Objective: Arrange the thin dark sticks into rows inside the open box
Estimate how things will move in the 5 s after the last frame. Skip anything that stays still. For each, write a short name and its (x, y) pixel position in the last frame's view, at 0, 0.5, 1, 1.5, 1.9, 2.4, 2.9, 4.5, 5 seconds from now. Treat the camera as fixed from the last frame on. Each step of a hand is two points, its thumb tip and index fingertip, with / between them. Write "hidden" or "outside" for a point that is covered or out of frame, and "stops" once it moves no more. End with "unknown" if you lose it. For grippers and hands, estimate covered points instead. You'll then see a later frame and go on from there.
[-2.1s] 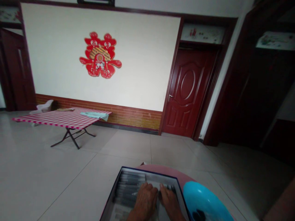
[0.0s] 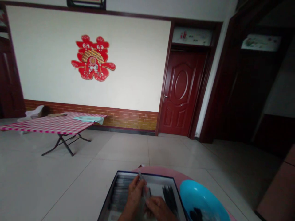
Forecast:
clear pen barrel: (143, 186) (144, 181) (144, 176) (148, 181) (149, 184) stops
small clear pen cap: hidden hidden hidden hidden hidden hidden (183, 184) (154, 183) (154, 183)
right hand: (147, 198)/(146, 214) (159, 190)/(155, 191) (155, 205)/(152, 201) (154, 203)/(151, 200) (193, 197)/(188, 196) (208, 213)/(202, 211) (185, 188)/(182, 185) (155, 182)/(154, 181) (155, 182)/(154, 182)

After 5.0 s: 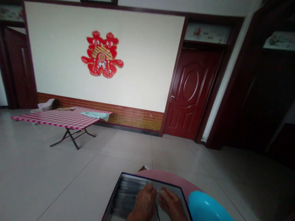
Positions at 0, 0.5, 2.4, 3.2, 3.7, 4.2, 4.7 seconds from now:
clear pen barrel: (155, 191) (157, 192) (133, 194) hidden hidden hidden hidden
thin dark pen refill: (157, 212) (157, 212) (156, 203) (155, 203) (158, 190) (160, 190) (161, 190)
clear pen barrel: hidden hidden hidden (147, 178) (147, 180) (150, 183) (145, 192)
left hand: (153, 196)/(156, 199) (154, 197)/(157, 199) (131, 193)/(133, 196) (147, 178)/(148, 173) (147, 182)/(148, 178) (149, 186)/(152, 183) (153, 193)/(156, 189)
right hand: (162, 191)/(160, 189) (162, 190)/(162, 190) outside (160, 212)/(158, 212) (160, 197)/(158, 200) unknown

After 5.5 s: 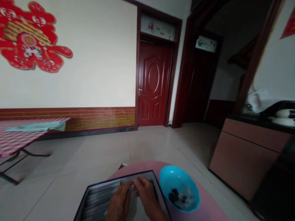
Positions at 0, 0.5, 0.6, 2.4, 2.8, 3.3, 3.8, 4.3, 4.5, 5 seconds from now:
small pen tip: hidden hidden hidden hidden (151, 171) (133, 183) (131, 185) (131, 186) (131, 186) hidden
left hand: (130, 192)/(132, 184) (125, 190)/(130, 181) (125, 191)/(130, 182) (128, 192)/(132, 184) (129, 190)/(131, 184) (128, 190)/(131, 184) (127, 192)/(131, 187) (127, 191)/(130, 190) (127, 189)/(130, 189) (127, 191)/(131, 192)
right hand: (134, 179)/(133, 184) (138, 183)/(133, 184) (154, 185)/(148, 182) (168, 179)/(166, 181) (151, 169)/(150, 171) (135, 182)/(132, 180) (134, 185)/(131, 184) (133, 189)/(130, 185) (132, 187)/(131, 190) (134, 185)/(132, 191)

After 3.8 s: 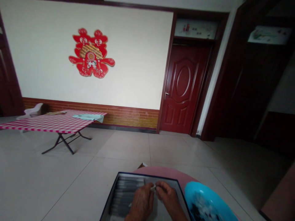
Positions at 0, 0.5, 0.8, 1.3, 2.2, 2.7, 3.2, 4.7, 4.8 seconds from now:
clear pen barrel: (151, 188) (151, 188) (151, 187) (153, 188) (154, 190) (155, 189) (153, 191) (149, 181) (149, 181)
left hand: (151, 191)/(154, 188) (150, 190)/(153, 191) (151, 188)/(154, 190) (151, 190)/(154, 193) (152, 193)/(155, 196) (152, 193)/(154, 195) (152, 194)/(154, 195) (146, 185)/(147, 180) (147, 186)/(149, 182)
right hand: (157, 187)/(154, 185) (157, 191)/(153, 186) (156, 188)/(155, 191) (157, 187)/(156, 193) (158, 186)/(155, 198) (156, 186)/(155, 198) (155, 189)/(155, 200) (157, 193)/(151, 190) (163, 184)/(158, 181)

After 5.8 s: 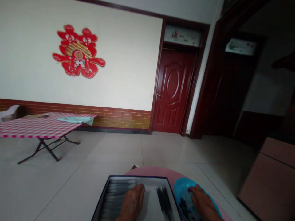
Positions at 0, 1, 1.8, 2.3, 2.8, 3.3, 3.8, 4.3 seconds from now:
clear pen barrel: (142, 186) (144, 185) (143, 189) (144, 190) (142, 190) (126, 182) hidden hidden
small clear pen cap: hidden (151, 182) (146, 186) (145, 188) hidden hidden hidden hidden
left hand: (143, 190)/(145, 188) (144, 191)/(148, 184) (142, 191)/(144, 194) (143, 194)/(145, 194) (143, 196)/(146, 192) (127, 188)/(129, 185) (121, 210)/(123, 211) (121, 210)/(123, 208)
right hand: (192, 197)/(188, 192) (153, 181)/(153, 182) (149, 185)/(145, 184) (148, 186)/(144, 187) (148, 188)/(145, 188) (158, 193)/(157, 189) (152, 203)/(150, 199) outside

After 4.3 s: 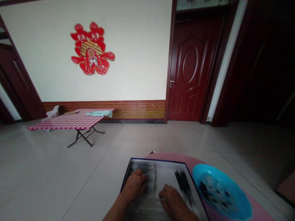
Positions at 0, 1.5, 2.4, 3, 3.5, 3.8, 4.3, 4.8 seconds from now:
clear pen barrel: hidden (157, 166) (156, 165) (158, 168) (161, 173) (162, 174) (165, 173) (161, 171)
thin dark pen refill: hidden (168, 174) (167, 164) (166, 168) (166, 172) hidden hidden hidden
left hand: (143, 184)/(145, 183) (156, 171)/(158, 165) (157, 171)/(159, 165) (159, 172)/(161, 169) (162, 175)/(164, 173) (161, 175)/(163, 177) (163, 177)/(165, 171) (159, 176)/(164, 171)
right hand: (164, 201)/(159, 200) (172, 188)/(167, 180) (169, 169)/(166, 166) (175, 165)/(171, 168) unknown

